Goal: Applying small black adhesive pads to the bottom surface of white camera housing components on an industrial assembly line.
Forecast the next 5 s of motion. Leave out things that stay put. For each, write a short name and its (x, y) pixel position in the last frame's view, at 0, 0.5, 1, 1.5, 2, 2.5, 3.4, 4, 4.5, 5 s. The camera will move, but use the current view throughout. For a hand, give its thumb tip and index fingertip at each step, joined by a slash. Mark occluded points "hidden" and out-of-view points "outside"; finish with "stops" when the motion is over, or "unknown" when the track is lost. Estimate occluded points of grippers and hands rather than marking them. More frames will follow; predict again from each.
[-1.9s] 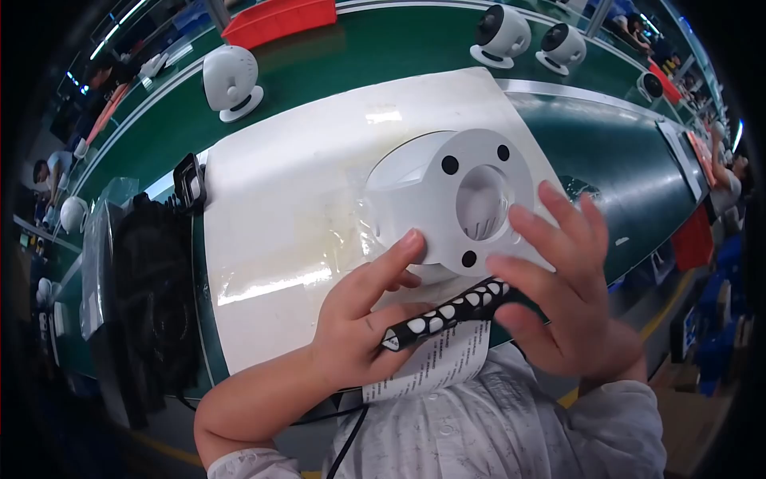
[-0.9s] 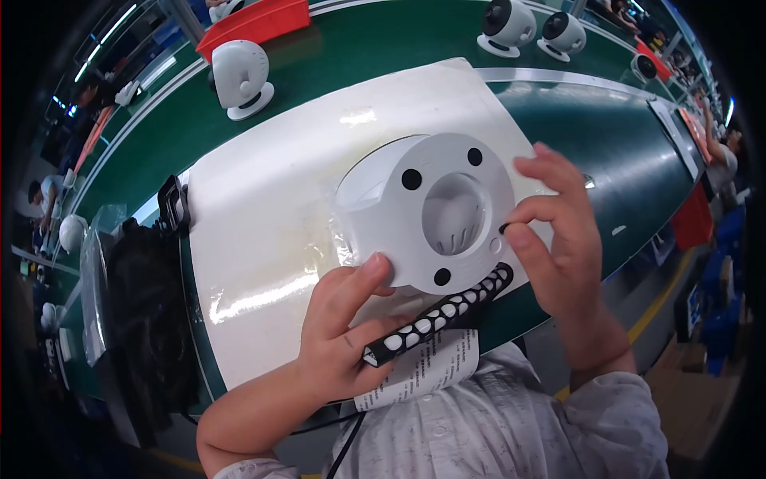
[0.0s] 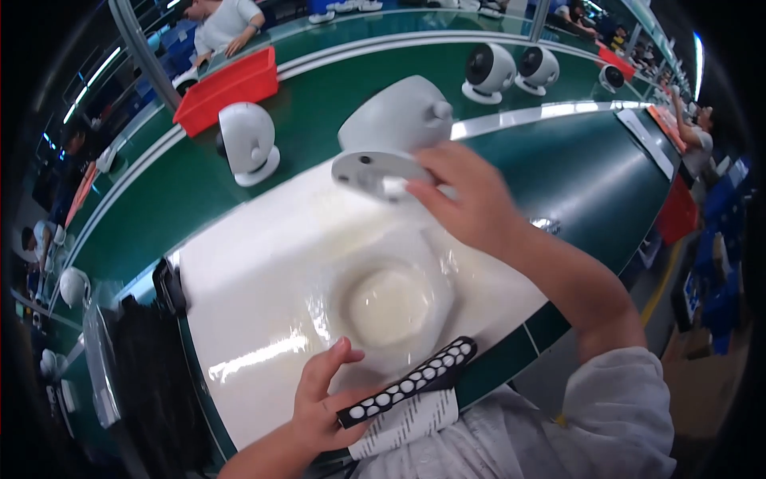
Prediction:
white camera housing: (393, 138) (453, 93) stops
white camera housing: (488, 72) (488, 72) (489, 86) (340, 316) (339, 316) (339, 316) (339, 316) (339, 316) (339, 316) (335, 321)
black adhesive pad sheet: (407, 384) (397, 389) (393, 389) (379, 386) (357, 392) (364, 395) (360, 404) (353, 406) (361, 402) (362, 396)
left hand: (376, 403)/(377, 385) (350, 408)/(346, 389) (365, 409)/(356, 369) (353, 405)/(353, 388) (335, 403)/(330, 388) (345, 406)/(332, 407) (339, 419)/(345, 404) (336, 416)/(347, 400) (333, 417)/(345, 399) (337, 401)/(339, 394)
right hand: (418, 190)/(411, 168) (408, 117)/(417, 116) (485, 94)/(488, 85) (390, 264)/(384, 247) (400, 384)/(401, 362) (430, 365)/(435, 359) (418, 386)/(422, 365) (399, 401)/(377, 399) (401, 380)/(405, 377) (369, 283)/(307, 221)

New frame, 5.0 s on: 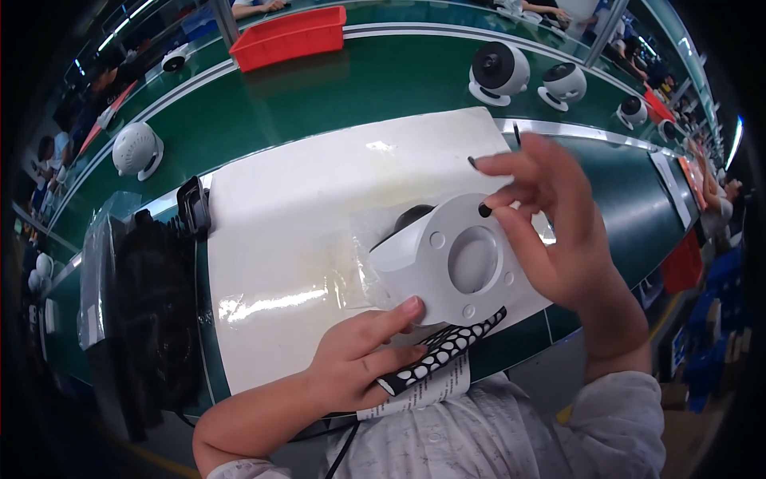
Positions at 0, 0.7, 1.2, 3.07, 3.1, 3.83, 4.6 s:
white camera housing: (445, 259) (424, 268) (422, 265) (432, 77) (436, 76) (392, 85) (392, 85)
white camera housing: (498, 72) (498, 72) (498, 72) (498, 72) (498, 72) (542, 84) (197, 283)
black adhesive pad sheet: (442, 353) (438, 354) (426, 355) (355, 336) (351, 336) (299, 345) (276, 333)
left hand: (406, 360)/(418, 349) (404, 363)/(416, 350) (395, 360)/(406, 349) (330, 347)/(333, 333) (329, 344)/(331, 330) (273, 355)/(273, 316) (262, 342)/(260, 326)
right hand: (507, 217)/(512, 127) (471, 249)/(447, 179) (466, 307)/(467, 303) (431, 122)/(429, 111) (429, 117)/(427, 106) (528, 107)/(539, 101) (276, 245)/(294, 208)

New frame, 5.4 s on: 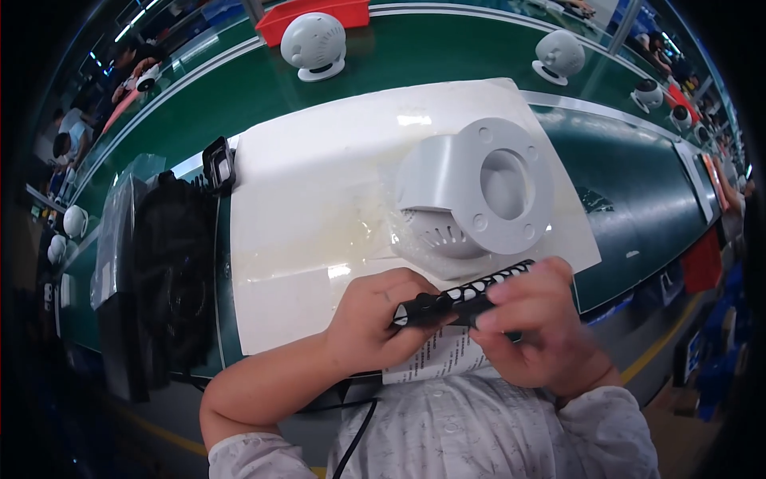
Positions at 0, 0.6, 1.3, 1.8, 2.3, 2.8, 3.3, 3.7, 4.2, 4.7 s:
white camera housing: (474, 195) (471, 183) (465, 182) (454, 185) (453, 187) (463, 188) (463, 182) (462, 183) (468, 187) (461, 186)
black adhesive pad sheet: (458, 303) (463, 288) (457, 282) (458, 284) (454, 282) (456, 284) (456, 276) (456, 272) (463, 273) (457, 269)
small black adhesive pad: hidden hidden hidden hidden hidden hidden (518, 198) (512, 212) (519, 218) (512, 207)
left hand: (435, 322)/(439, 307) (434, 305)/(429, 291) (433, 299)/(423, 284) (431, 302)/(424, 285) (433, 296)/(427, 279) (434, 297)/(432, 283) (423, 290)/(429, 276) (426, 288)/(430, 269) stops
right hand: (479, 331)/(494, 332) (541, 136)/(569, 54) (530, 135)/(537, 41) (510, 143)/(479, 85) (493, 206)/(487, 204) (482, 274)/(489, 223) (524, 210)/(524, 203) (526, 215)/(526, 209) (543, 254)/(532, 227) (539, 170)/(528, 142)

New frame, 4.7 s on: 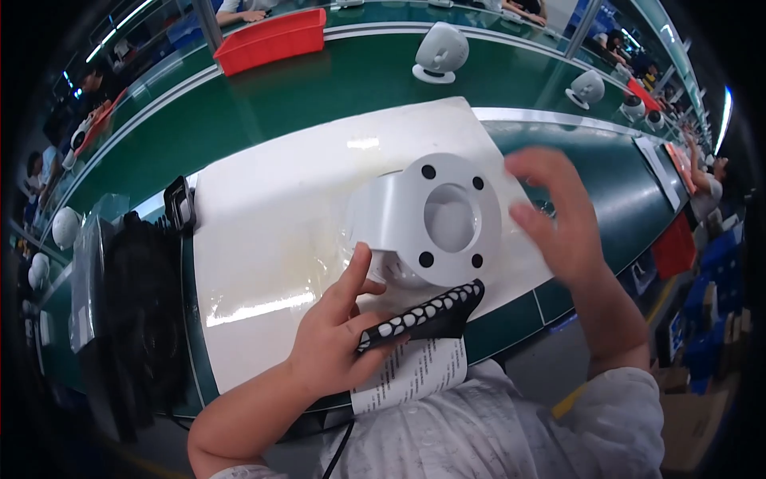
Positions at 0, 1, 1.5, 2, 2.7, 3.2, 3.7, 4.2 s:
white camera housing: (425, 222) (384, 57) stops
white camera housing: (440, 51) (465, 56) (432, 97) (373, 230) (373, 230) (373, 230) (374, 230) (364, 230)
black adhesive pad sheet: (421, 319) (404, 323) (383, 316) (374, 316) (367, 319) (372, 314) (377, 329) (379, 324)
left hand: (392, 335)/(393, 320) (375, 344)/(377, 316) (358, 336)/(359, 318) (347, 338)/(347, 313) (344, 332)/(348, 313) (346, 330)/(341, 320) (340, 339)/(355, 321) (341, 337)/(361, 318)
right hand: (507, 218)/(496, 187) (440, 86)/(447, 79) (459, 87)/(455, 84) (427, 299)/(424, 254) (433, 304)/(434, 283) (436, 312)/(447, 310) (428, 216)/(478, 142) (391, 222)/(347, 158)

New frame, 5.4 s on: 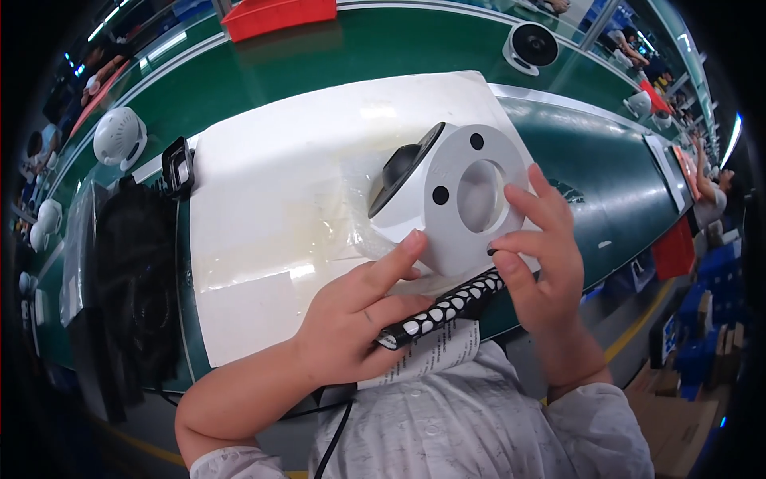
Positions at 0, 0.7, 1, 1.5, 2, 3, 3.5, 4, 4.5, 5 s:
white camera housing: (449, 200) (445, 199) (445, 199) (439, 200) (436, 201) (427, 29) (451, 35) stops
white camera housing: (120, 138) (120, 138) (120, 138) (120, 138) (120, 138) (120, 138) (120, 138) (209, 75) (411, 198) (417, 203)
black adhesive pad sheet: (440, 313) (441, 310) (443, 311) (438, 308) (437, 307) (422, 301) (416, 294) (414, 293) (416, 319) (414, 301)
left hand: (401, 328)/(422, 305) (396, 320)/(422, 301) (387, 322)/(423, 303) (390, 322)/(413, 302) (388, 321)/(412, 301) (398, 313)/(398, 282) (393, 299)/(393, 279) (391, 298)/(391, 278) (371, 336)/(395, 307) (375, 323)/(383, 294)
right hand: (499, 256)/(499, 247) (505, 305)/(515, 278) (497, 305)/(501, 308) (533, 217)/(531, 208) (528, 246)/(518, 224) (409, 56)/(407, 54) (228, 124)/(232, 125) (259, 68)/(264, 59) (470, 183)/(455, 170) (457, 304)/(476, 267)

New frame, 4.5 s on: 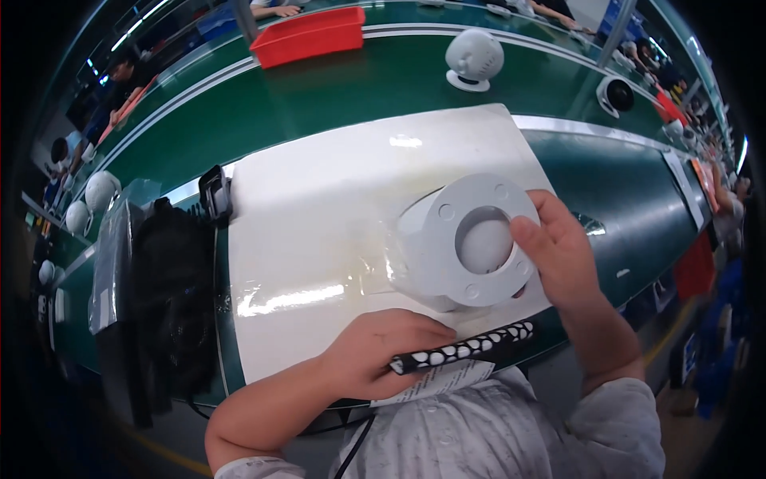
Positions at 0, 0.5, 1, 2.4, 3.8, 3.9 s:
black adhesive pad sheet: (462, 351) (461, 334) (456, 343) (458, 329) (462, 342) (463, 343)
left hand: (419, 366)/(444, 340) (423, 355)/(432, 327) (419, 352)/(450, 332) (420, 337)/(441, 321) (430, 358)/(454, 333) (430, 358)/(454, 333)
right hand: (516, 225)/(501, 210) (499, 335)/(518, 301) (509, 329)/(513, 317) (533, 222)/(588, 120) (519, 259)/(464, 225) (520, 263)/(463, 232)

